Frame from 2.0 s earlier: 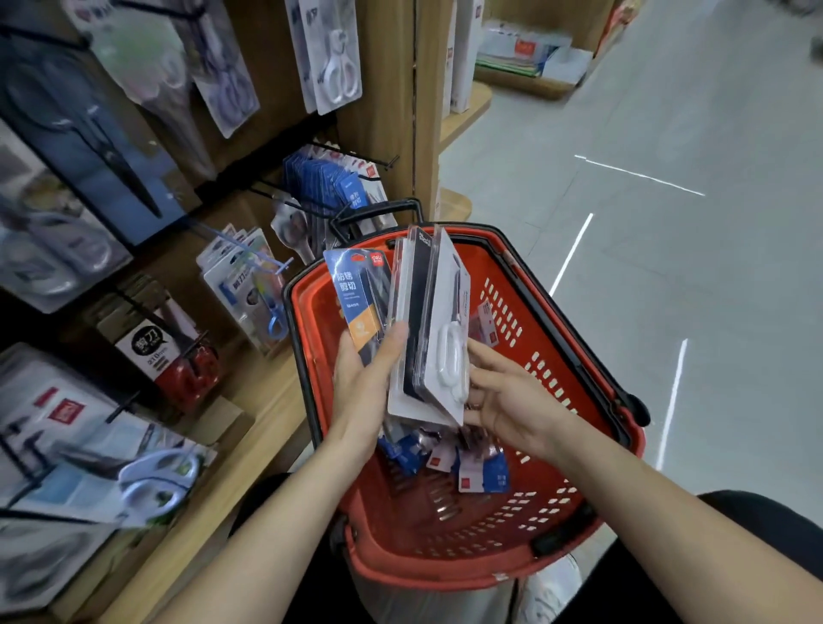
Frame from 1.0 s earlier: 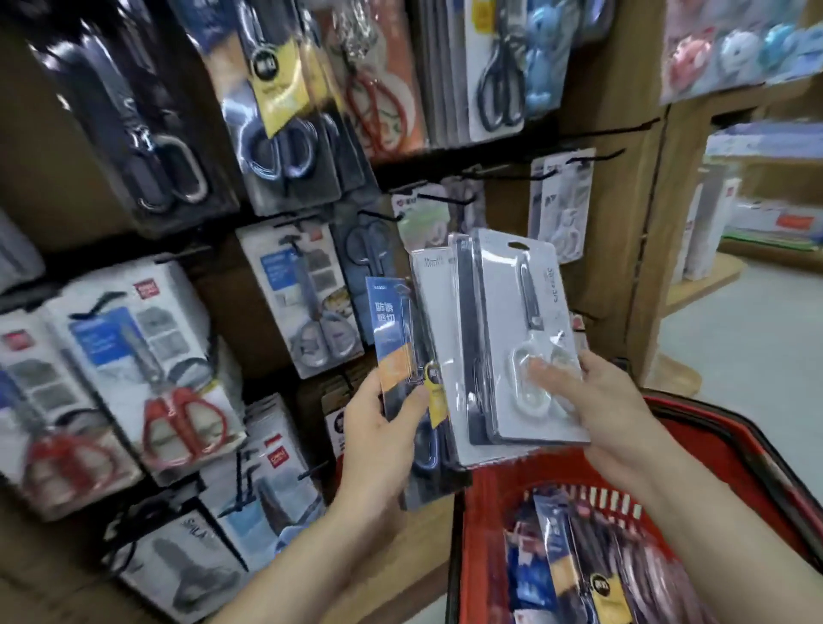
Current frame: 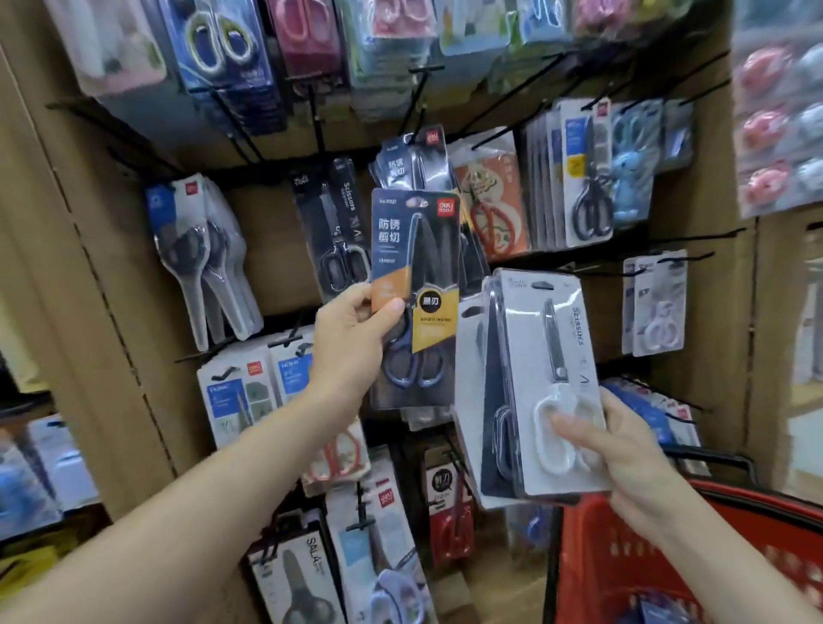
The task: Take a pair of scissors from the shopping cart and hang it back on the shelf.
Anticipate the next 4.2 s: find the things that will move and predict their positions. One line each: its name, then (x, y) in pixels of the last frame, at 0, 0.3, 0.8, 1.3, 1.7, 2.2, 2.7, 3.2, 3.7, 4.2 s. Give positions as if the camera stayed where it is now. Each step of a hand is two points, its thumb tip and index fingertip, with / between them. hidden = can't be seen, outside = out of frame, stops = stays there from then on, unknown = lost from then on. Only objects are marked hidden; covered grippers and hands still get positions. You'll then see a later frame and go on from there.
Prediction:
blue scissors in blue, orange and yellow pack: (415, 300) (421, 214) (443, 180) (435, 202) (301, 164) stops
white scissors in white pack: (471, 392) (462, 365) (492, 368) (532, 366) (512, 351) (417, 335) (324, 262) (337, 215) (340, 218) (347, 233)
black-and-white scissors in black pack: (499, 392) (500, 379) (532, 362) (572, 361) (549, 352) (471, 335) (400, 262) (412, 250) (417, 240) (385, 241)
white scissors in white pack: (553, 382) (553, 371) (588, 356) (628, 356) (607, 345) (536, 331) (466, 235) (475, 229) (486, 217) (460, 214)
left hand: (395, 303)/(402, 300) (400, 220)/(407, 221) (414, 185)/(422, 192) (418, 203)/(409, 216) (456, 255)/(437, 251) (398, 326)/(404, 315) (291, 244)/(300, 243) (309, 208)/(311, 196) (313, 207)/(317, 200) (324, 223)/(323, 232)
right hand: (545, 425)/(548, 389) (548, 411)/(554, 369) (578, 394)/(576, 359) (624, 388)/(602, 363) (603, 374)/(578, 350) (524, 364)/(518, 335) (449, 266)/(474, 244) (454, 253)/(481, 234) (476, 244)/(492, 217) (447, 242)/(467, 216)

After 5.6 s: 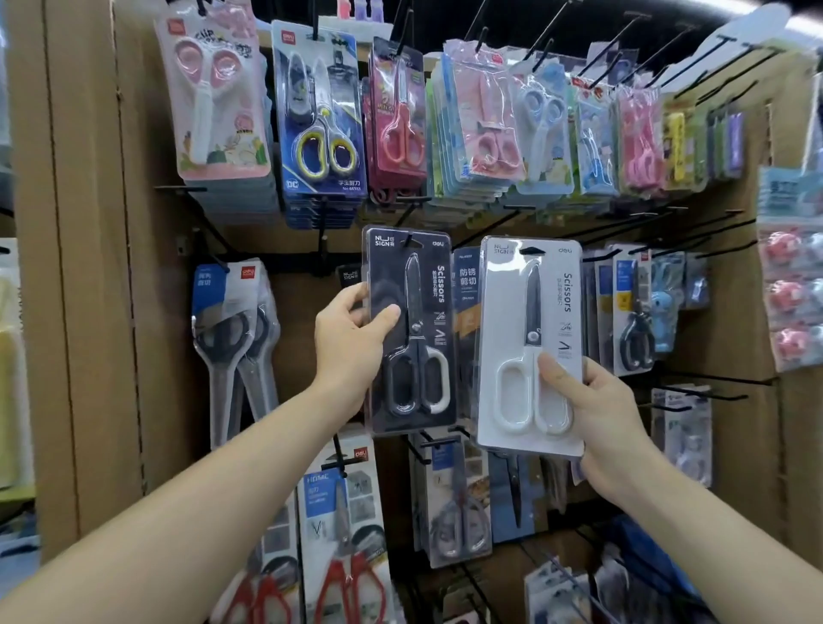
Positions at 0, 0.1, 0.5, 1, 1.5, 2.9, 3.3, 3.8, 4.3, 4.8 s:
black-and-white scissors in black pack: (410, 331) (405, 336) (394, 337) (380, 344) (368, 354) hidden hidden hidden hidden hidden
white scissors in white pack: (530, 345) (525, 346) (511, 346) (449, 327) (435, 327) (384, 330) (384, 330) hidden hidden hidden
left hand: (391, 307)/(387, 284) (387, 311)/(381, 292) (383, 329)/(348, 293) (392, 394)/(386, 326) (379, 320)/(370, 299) (420, 364)/(414, 316) (614, 570)/(591, 555) outside outside outside
right hand: (545, 359)/(537, 345) (538, 358)/(532, 346) (523, 361)/(519, 351) (464, 336)/(465, 329) (442, 331)/(443, 326) (475, 395)/(470, 343) (653, 562)/(648, 552) outside outside outside

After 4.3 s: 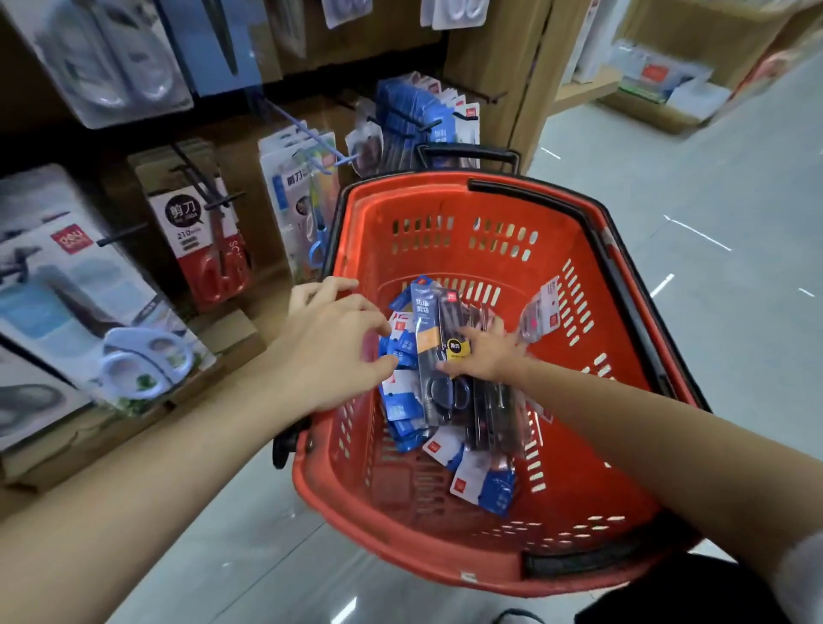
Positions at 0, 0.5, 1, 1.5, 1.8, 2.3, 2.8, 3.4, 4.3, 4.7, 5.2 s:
blue scissors in blue, orange and yellow pack: (441, 350) (481, 343) (458, 296) (421, 228) (371, 212) (277, 194) (282, 223) (298, 228) (300, 220) outside hidden
pink scissors in grey pack: hidden hidden hidden (452, 379) (452, 379) (452, 379) (460, 401) (446, 271) (468, 304) (370, 57) hidden
left hand: (399, 356)/(389, 332) (391, 347)/(386, 337) (420, 320)/(412, 288) (400, 279)/(408, 252) (355, 253)/(353, 227) (271, 222)/(263, 211) (279, 252)/(267, 237) (293, 255)/(284, 237) (295, 248)/(284, 232) (92, 57)/(73, 34) unknown
right hand: (434, 366)/(460, 324) (472, 343)/(483, 345) (472, 290)/(458, 286) (478, 253)/(456, 249) (448, 268)/(439, 258) (411, 312)/(425, 314) (455, 371)/(448, 366) (478, 259)/(469, 247) (486, 252)/(480, 261) outside outside

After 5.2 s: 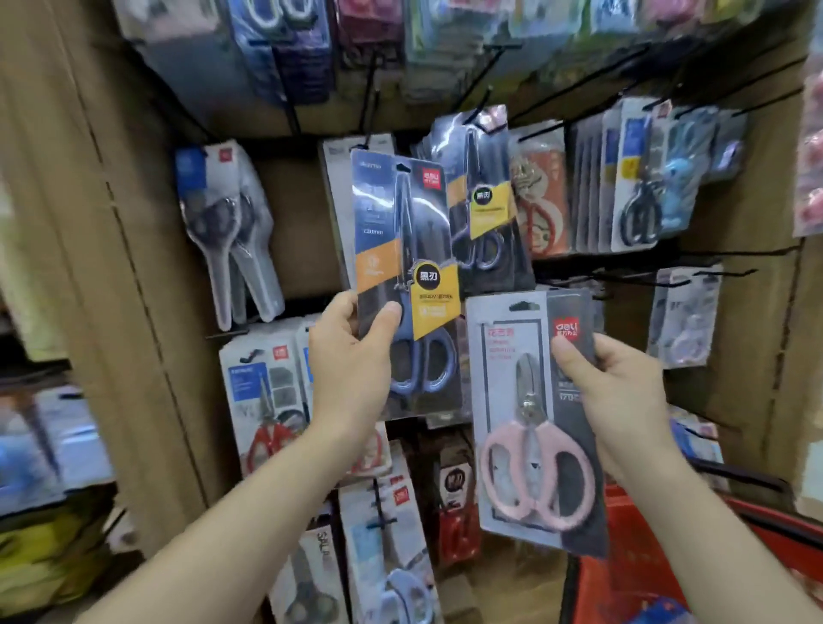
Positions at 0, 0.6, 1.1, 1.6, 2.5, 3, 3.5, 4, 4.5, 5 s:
blue scissors in blue, orange and yellow pack: (406, 286) (356, 210) (362, 205) (367, 215) (362, 221) stops
pink scissors in grey pack: (536, 422) (483, 340) (475, 347) (498, 363) (537, 492) (545, 486) (529, 482) (449, 421) (411, 403) (411, 400)
left hand: (391, 303)/(396, 304) (333, 223)/(336, 216) (339, 213)/(342, 209) (360, 242)/(345, 185) (371, 256)/(377, 205) (369, 270)/(377, 215) (381, 268)/(384, 225) (345, 338)/(345, 313) (343, 358)/(348, 320) (342, 363)/(349, 322)
right hand: (555, 328)/(550, 355) (477, 293)/(475, 301) (478, 295)/(472, 304) (507, 310)/(495, 293) (554, 421)/(544, 422) (562, 417)/(553, 415) (545, 406)/(534, 408) (459, 350)/(449, 356) (430, 354)/(421, 356) (419, 413)/(434, 368)

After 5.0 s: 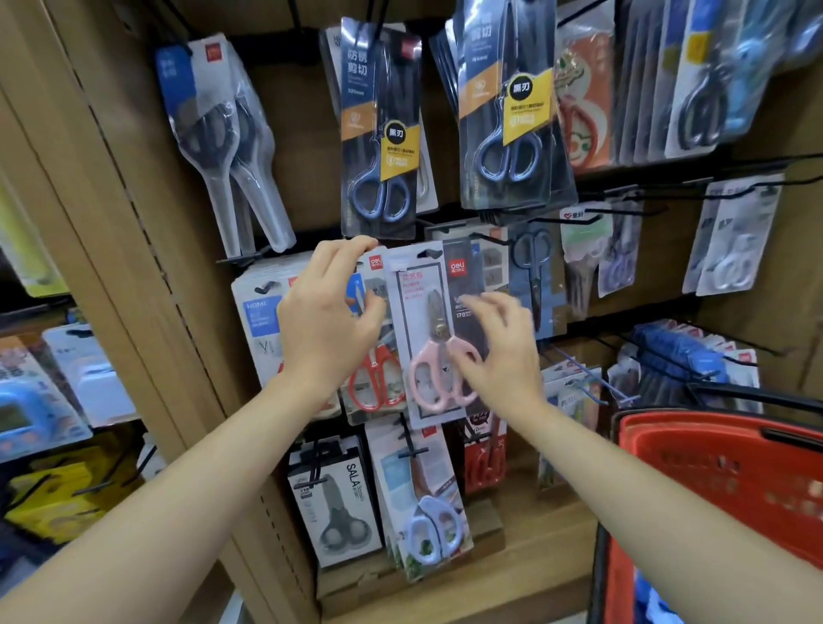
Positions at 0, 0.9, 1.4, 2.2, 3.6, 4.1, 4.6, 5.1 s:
red scissors in orange pack: hidden hidden hidden outside (668, 499) outside outside outside
left hand: (368, 290)/(372, 244) (388, 305)/(367, 229) (643, 558)/(632, 542) outside/(687, 616) (650, 485)/(668, 484) (751, 532)/(695, 484) outside outside
right hand: (449, 344)/(464, 297) (486, 379)/(481, 336) (682, 514)/(681, 505) outside (688, 540)/(684, 493) outside outside outside

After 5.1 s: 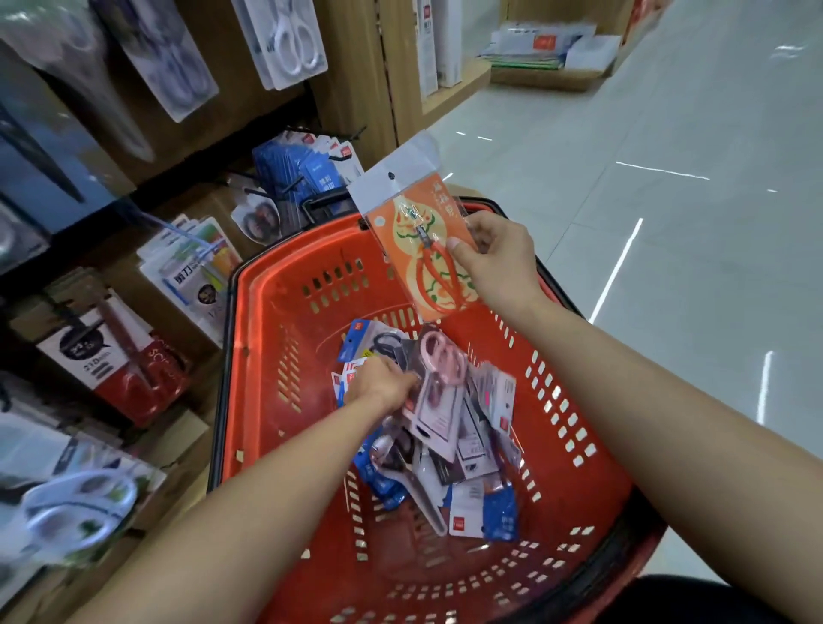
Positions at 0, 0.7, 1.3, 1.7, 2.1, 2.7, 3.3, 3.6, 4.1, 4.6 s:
red scissors in orange pack: (418, 232) (424, 228) (271, 60) outside outside outside outside outside hidden hidden
pink scissors in grey pack: (435, 390) (383, 330) (65, 202) outside outside outside outside outside outside outside
left hand: (413, 379)/(405, 391) (360, 309)/(353, 310) (38, 98)/(20, 108) outside outside outside outside outside unknown
right hand: (451, 240)/(450, 237) (455, 234)/(453, 232) (328, 46)/(327, 69) outside outside outside outside outside outside outside

